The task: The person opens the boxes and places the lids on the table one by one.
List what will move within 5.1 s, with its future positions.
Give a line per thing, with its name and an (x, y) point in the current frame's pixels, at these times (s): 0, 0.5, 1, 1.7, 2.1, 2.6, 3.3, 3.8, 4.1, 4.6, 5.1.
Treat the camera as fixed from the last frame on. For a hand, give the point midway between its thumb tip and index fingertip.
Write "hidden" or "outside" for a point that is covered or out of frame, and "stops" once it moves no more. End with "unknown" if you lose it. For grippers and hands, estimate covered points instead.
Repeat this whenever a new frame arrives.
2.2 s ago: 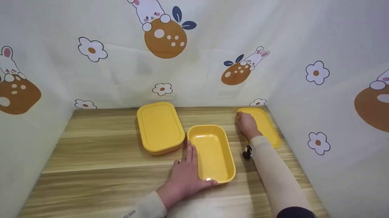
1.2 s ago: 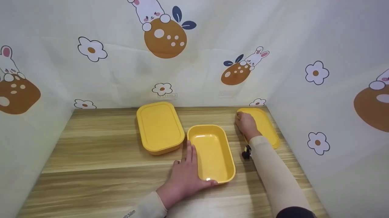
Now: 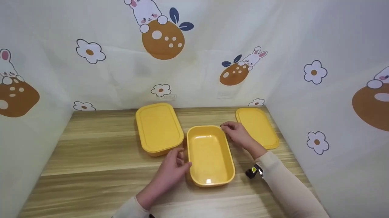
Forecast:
open yellow plastic box: (210, 156) (210, 156) (210, 156) (210, 156) (211, 156) (212, 153) (216, 146) (220, 138) (221, 135) (223, 130) (225, 126)
left hand: (186, 159) (188, 169) (189, 168) (187, 161) (187, 160) (189, 157) (194, 151) (198, 144) (200, 140) (203, 135) (205, 131)
right hand: (219, 129) (217, 129) (216, 130) (217, 130) (217, 130) (219, 129) (224, 124) (228, 119) (228, 117) (231, 113) (233, 110)

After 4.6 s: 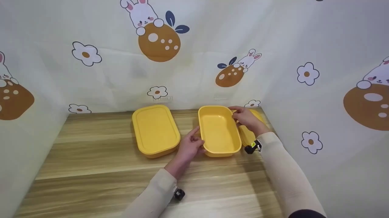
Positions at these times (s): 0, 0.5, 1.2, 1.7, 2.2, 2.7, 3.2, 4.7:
left hand: (199, 136) (202, 132) (204, 131) (206, 131) (207, 132) (207, 133) (208, 134) (173, 161)
right hand: (227, 114) (229, 111) (230, 110) (232, 111) (233, 113) (233, 113) (234, 113) (213, 145)

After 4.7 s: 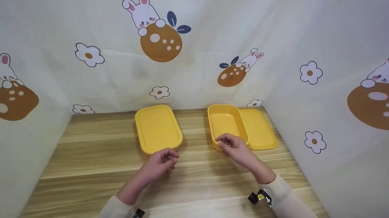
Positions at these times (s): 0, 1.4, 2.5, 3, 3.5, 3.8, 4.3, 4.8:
yellow plastic box with lid: (159, 130) (159, 130) (159, 130) (159, 131) (159, 130) (159, 130) (165, 130) (171, 133)
left hand: (175, 160) (130, 118) (137, 114) (137, 114) (137, 114) (137, 114) (143, 111) (151, 113)
right hand: (215, 145) (184, 139) (174, 136) (174, 137) (174, 137) (175, 137) (181, 138) (188, 143)

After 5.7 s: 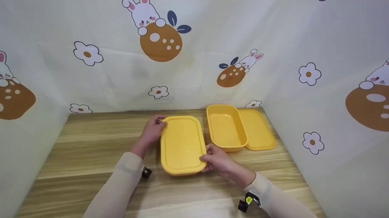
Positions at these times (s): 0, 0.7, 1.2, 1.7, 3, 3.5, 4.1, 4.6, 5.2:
yellow plastic box with lid: (183, 145) (190, 150) stops
left hand: (164, 122) (171, 127) (172, 129) (172, 130) (172, 130) (172, 131) (172, 131) (172, 131) (177, 129)
right hand: (199, 158) (205, 164) (207, 165) (207, 167) (204, 162) (198, 162) stops

